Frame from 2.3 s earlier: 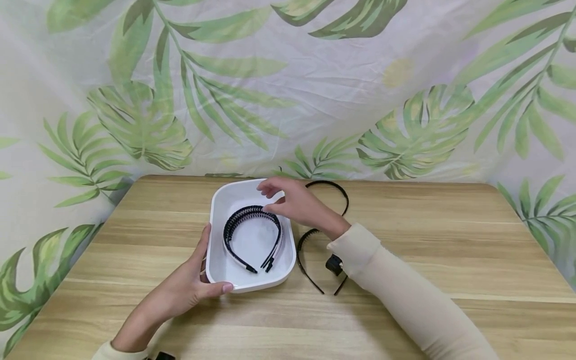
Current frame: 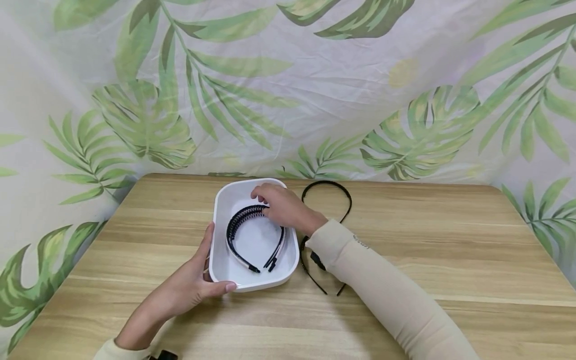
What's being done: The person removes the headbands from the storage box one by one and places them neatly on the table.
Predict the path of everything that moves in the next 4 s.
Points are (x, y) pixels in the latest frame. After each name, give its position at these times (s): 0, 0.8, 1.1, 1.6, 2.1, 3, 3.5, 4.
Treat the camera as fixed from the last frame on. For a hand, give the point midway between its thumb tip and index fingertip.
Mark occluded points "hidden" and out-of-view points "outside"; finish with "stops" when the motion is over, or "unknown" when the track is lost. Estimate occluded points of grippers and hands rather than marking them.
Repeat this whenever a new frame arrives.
black toothed headband: (251, 208) (251, 207) (251, 206) (251, 204) (251, 200) (272, 185) (287, 183) (308, 178)
right hand: (248, 203) (247, 204) (246, 205) (246, 203) (249, 199) (272, 185) (284, 184) (304, 179)

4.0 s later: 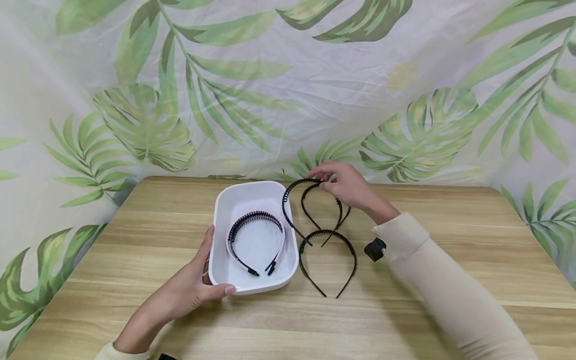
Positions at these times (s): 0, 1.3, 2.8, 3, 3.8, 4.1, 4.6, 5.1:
black toothed headband: (308, 180) (357, 176) (372, 186) stops
right hand: (303, 181) (350, 177) (367, 186) stops

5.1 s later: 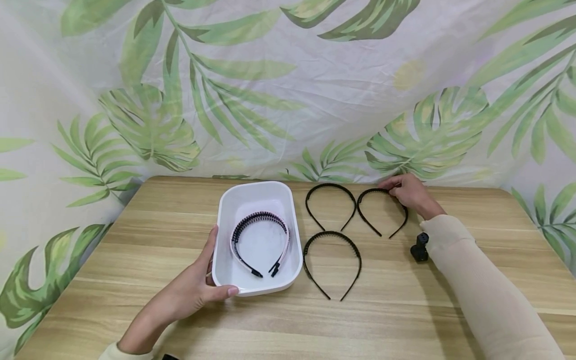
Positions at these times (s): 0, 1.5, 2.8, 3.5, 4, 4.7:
right hand: (373, 189) (364, 188) (326, 195) (293, 200) (271, 205) (256, 206)

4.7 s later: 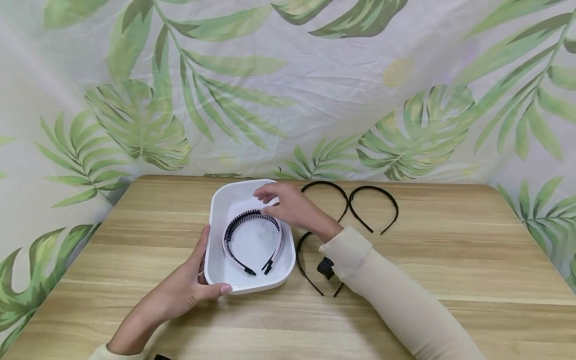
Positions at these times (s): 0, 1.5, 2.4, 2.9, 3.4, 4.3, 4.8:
pink toothed headband: (250, 211) (250, 211) (249, 210) (249, 209) (249, 208) (250, 203) (256, 198)

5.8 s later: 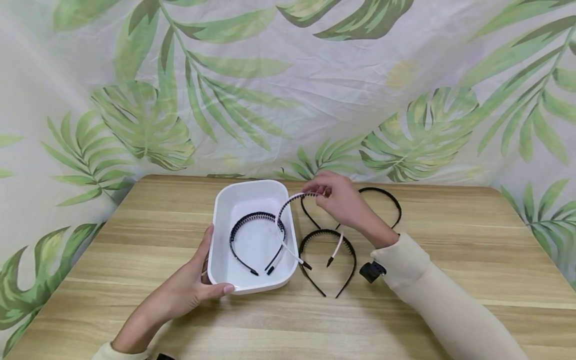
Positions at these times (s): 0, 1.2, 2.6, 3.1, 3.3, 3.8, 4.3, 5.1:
pink toothed headband: (305, 194) (357, 211) (383, 233) stops
right hand: (300, 195) (351, 212) (378, 233) (376, 237) stops

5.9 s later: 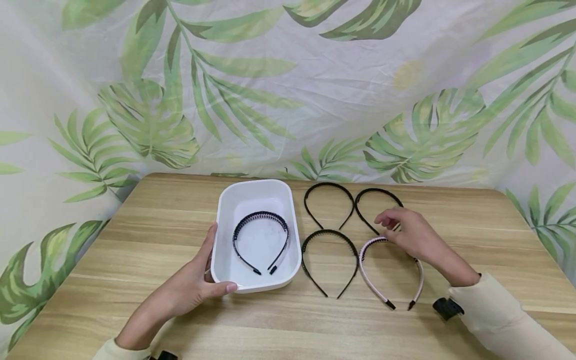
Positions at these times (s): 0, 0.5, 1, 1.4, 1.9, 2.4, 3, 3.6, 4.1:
right hand: (367, 227) (356, 225) (337, 223) (317, 218) (298, 214) (277, 211) (259, 209) (247, 206) (245, 206)

